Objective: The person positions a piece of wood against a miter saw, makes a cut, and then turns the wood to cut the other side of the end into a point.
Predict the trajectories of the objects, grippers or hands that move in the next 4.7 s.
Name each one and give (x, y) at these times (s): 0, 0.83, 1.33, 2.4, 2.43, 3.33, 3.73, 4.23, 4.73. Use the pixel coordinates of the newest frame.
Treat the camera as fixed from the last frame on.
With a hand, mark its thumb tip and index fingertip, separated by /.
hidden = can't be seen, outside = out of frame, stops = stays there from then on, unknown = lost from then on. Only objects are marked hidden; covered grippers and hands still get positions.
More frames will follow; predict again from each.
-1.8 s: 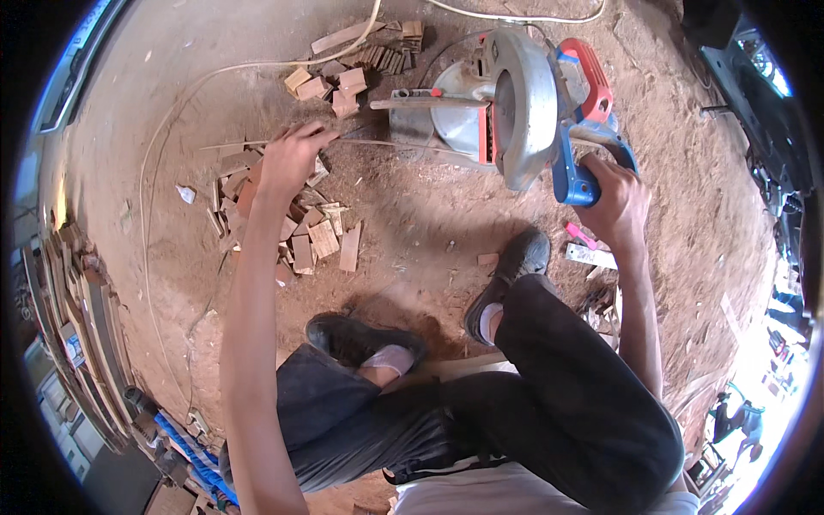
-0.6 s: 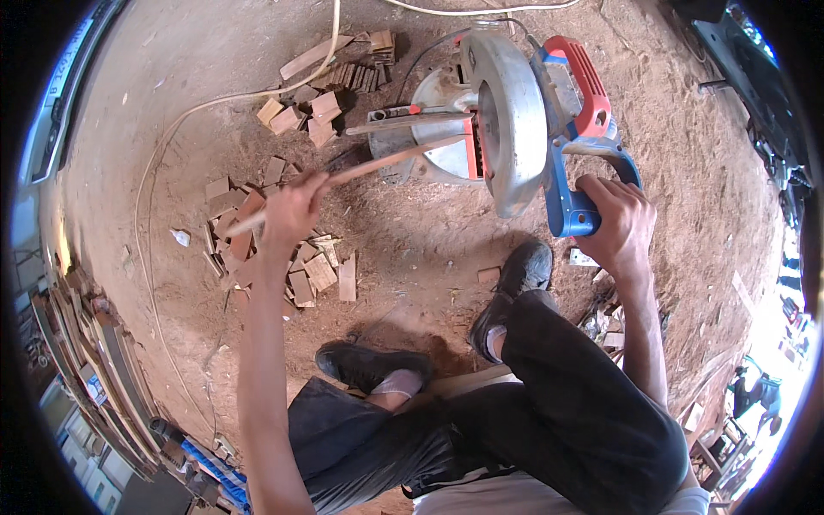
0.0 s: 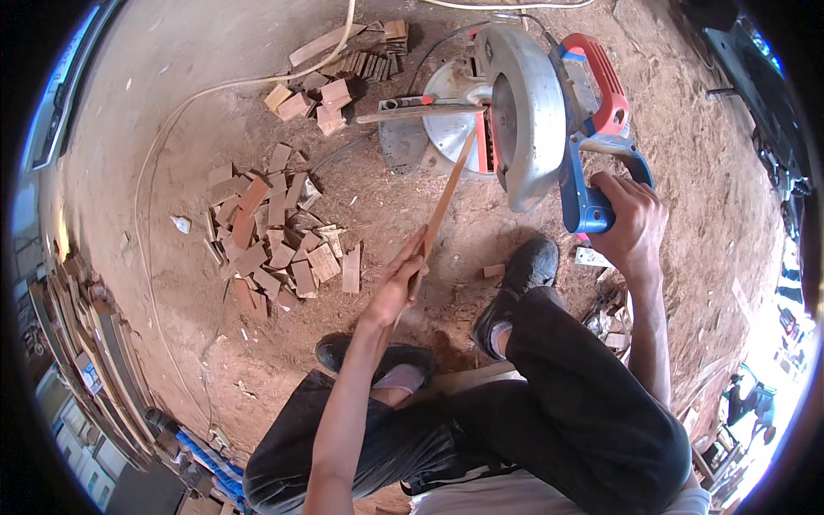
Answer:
long thin wooden strip: (434, 225) (476, 238) (485, 237) stops
left hand: (421, 255)/(421, 230) (477, 260)/(470, 238) (480, 258)/(492, 273) (487, 260)/(480, 239) (487, 260)/(482, 239) (489, 261)/(482, 240) (492, 263)/(485, 240) stops
right hand: (590, 211)/(597, 185) (591, 210)/(596, 187) (591, 209)/(595, 188) (585, 211)/(590, 193) (585, 213)/(590, 192) (578, 208)/(588, 199) stops

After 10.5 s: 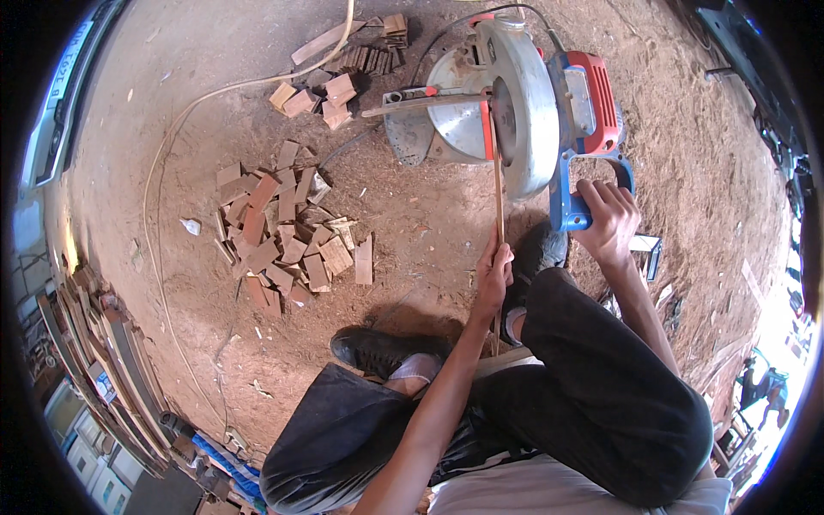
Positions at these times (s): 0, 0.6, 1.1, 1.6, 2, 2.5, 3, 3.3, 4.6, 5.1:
right hand: (575, 201)/(583, 189) (576, 197)/(580, 186) (574, 201)/(582, 189) (574, 202)/(580, 190) (570, 201)/(580, 190) (572, 198)/(579, 190) (569, 201)/(578, 191) (566, 203)/(578, 193) (574, 194)/(580, 183) (591, 193)/(594, 172)

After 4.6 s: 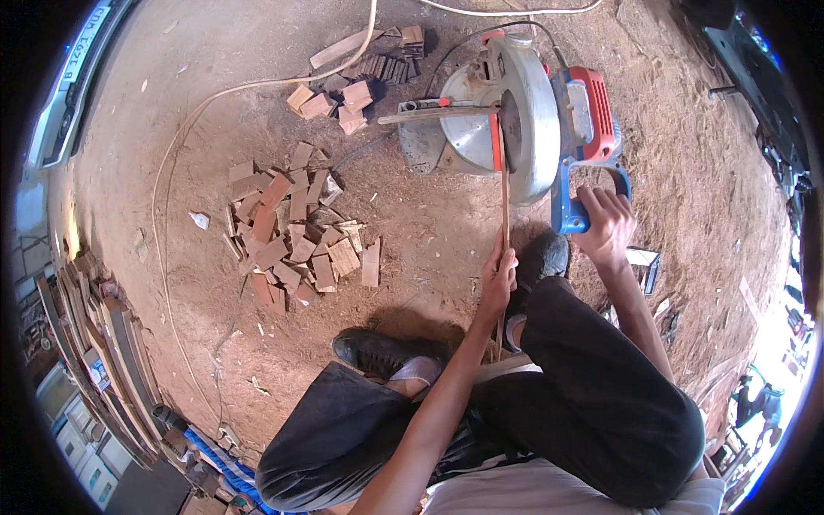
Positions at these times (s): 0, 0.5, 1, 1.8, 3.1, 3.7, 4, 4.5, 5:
long thin wooden strip: (506, 234) (502, 242) (462, 240) (444, 220) (439, 210) (444, 231) (470, 248) (503, 239) (506, 238)
miter saw with blue and red handles: (537, 121) (539, 118) (545, 115) (543, 113) (554, 109) (544, 111) stops
left hand: (510, 252)/(501, 231) (497, 265)/(507, 251) (451, 266)/(476, 250) (439, 285)/(462, 255) (449, 286)/(424, 250) (433, 256)/(457, 258) (461, 259)/(480, 268) (493, 256)/(508, 269) (498, 252)/(508, 274)
right hand: (575, 208)/(582, 197) (591, 206)/(595, 187) (605, 195)/(607, 171) (606, 195)/(609, 173) (613, 196)/(616, 169) (609, 196)/(611, 171) (607, 198)/(609, 172) stops

